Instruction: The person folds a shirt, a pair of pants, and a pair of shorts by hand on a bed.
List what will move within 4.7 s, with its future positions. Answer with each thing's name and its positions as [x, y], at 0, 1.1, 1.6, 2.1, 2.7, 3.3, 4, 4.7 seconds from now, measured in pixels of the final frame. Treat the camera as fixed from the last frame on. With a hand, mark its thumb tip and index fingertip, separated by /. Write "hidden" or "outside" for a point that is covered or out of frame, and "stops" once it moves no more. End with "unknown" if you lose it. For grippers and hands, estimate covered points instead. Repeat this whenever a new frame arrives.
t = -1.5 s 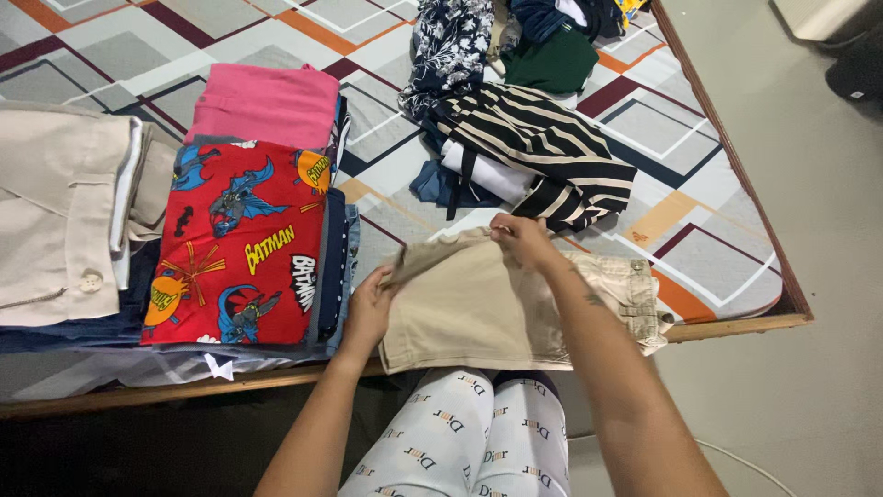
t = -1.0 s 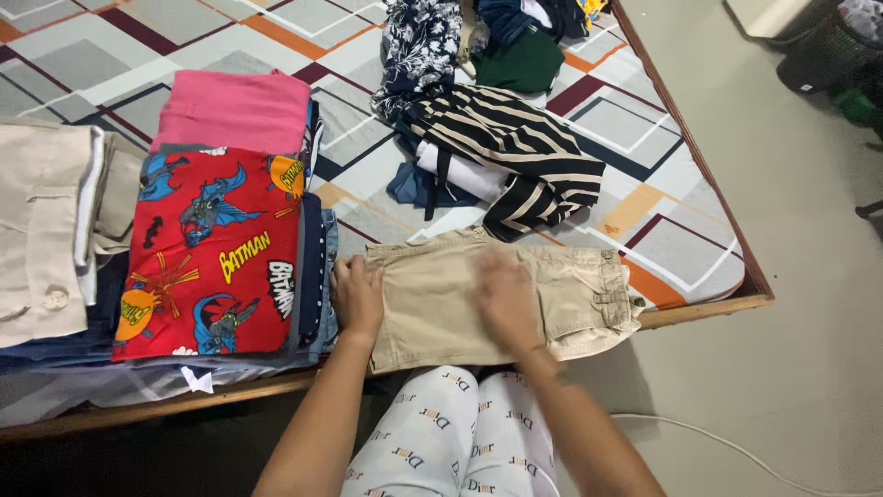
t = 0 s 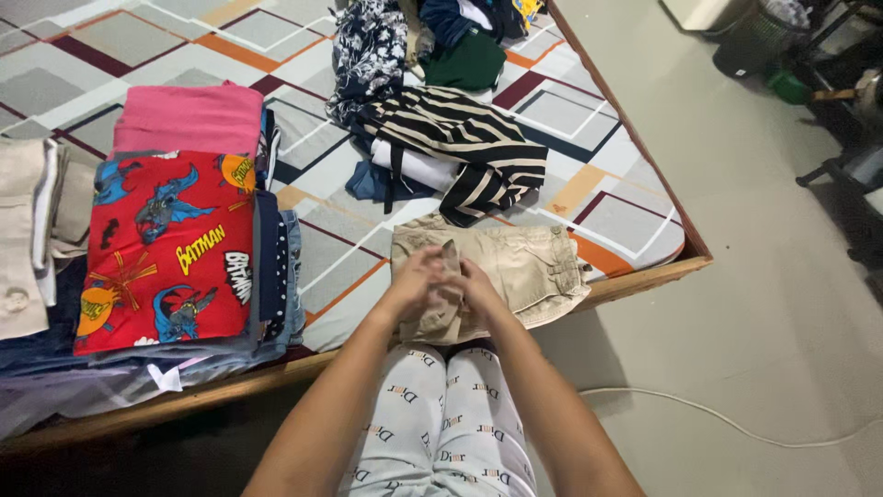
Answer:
khaki shorts: [486, 276] [530, 255] [557, 263] [546, 281] [202, 185] [203, 243] [187, 244] [177, 237]
black and beige striped pants: [462, 149] [462, 149] [462, 149] [462, 149] [462, 149] [462, 149] [462, 149] [474, 163]
left hand: [434, 265]/[437, 248] [543, 267]/[528, 217] [589, 287]/[583, 242] [537, 282]/[490, 244] [109, 240]/[79, 223] [197, 236]/[183, 193] [226, 201]/[189, 152] [375, 171]/[394, 187]
right hand: [449, 272]/[447, 260] [552, 235]/[528, 244] [598, 250]/[606, 234] [566, 268]/[571, 271] [215, 207]/[249, 178] [196, 236]/[210, 187] [374, 192]/[383, 153] [432, 176]/[434, 175]

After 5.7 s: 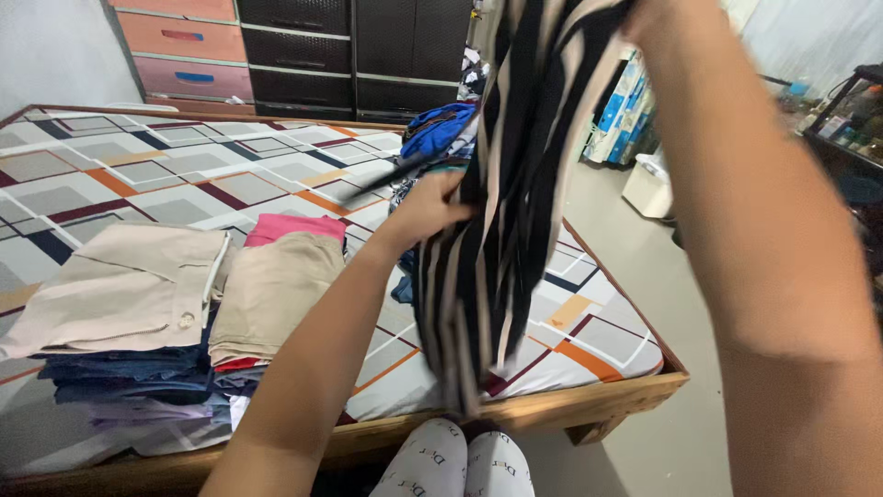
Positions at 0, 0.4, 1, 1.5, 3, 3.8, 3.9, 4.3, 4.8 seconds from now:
black and beige striped pants: [504, 193] [547, 205] [508, 301] [510, 295] [499, 309] [493, 319] [492, 321] [494, 307] [502, 319]
left hand: [469, 212]/[479, 187] [401, 153]/[402, 136] [519, 322]/[515, 290] [400, 336]/[407, 315] [385, 364]/[393, 361] [380, 297]/[374, 284] [382, 298]/[374, 287] [378, 278]/[378, 267] [384, 313]/[362, 305]

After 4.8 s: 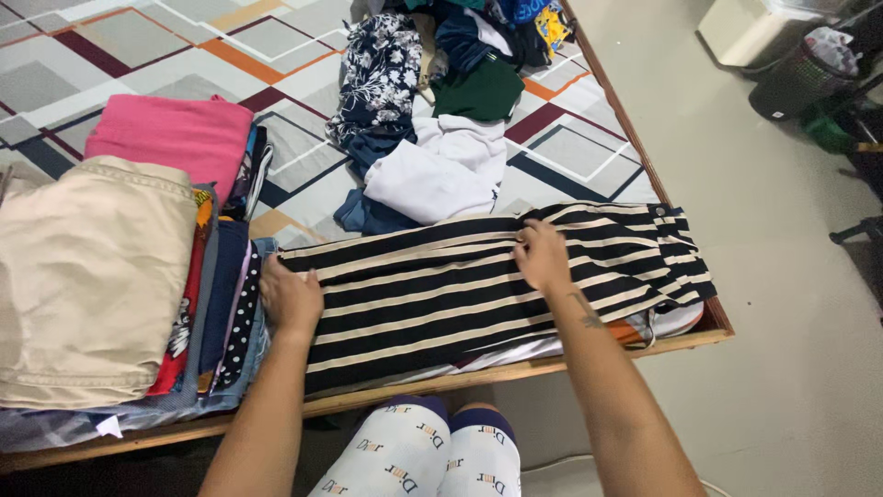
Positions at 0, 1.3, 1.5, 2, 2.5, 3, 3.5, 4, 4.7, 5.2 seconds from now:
black and beige striped pants: [483, 287] [554, 275] [550, 276] [519, 287] [513, 289] [520, 288] [507, 294] [497, 293] [517, 290] [519, 297]
left hand: [313, 270]/[280, 258] [482, 336]/[488, 316] [432, 298]/[406, 266] [396, 296]/[409, 282] [457, 283]/[447, 253] [455, 300]/[424, 250] [463, 282]/[464, 254] [457, 270]/[462, 250] [528, 272]/[508, 239] [510, 305]/[482, 254]
right hand: [518, 246]/[520, 235] [479, 270]/[482, 249] [488, 265]/[501, 230] [421, 273]/[440, 237] [470, 250]/[455, 256] [498, 273]/[517, 240] [465, 270]/[462, 250] [625, 306]/[627, 291] [579, 255]/[569, 253] [538, 285]/[571, 278]

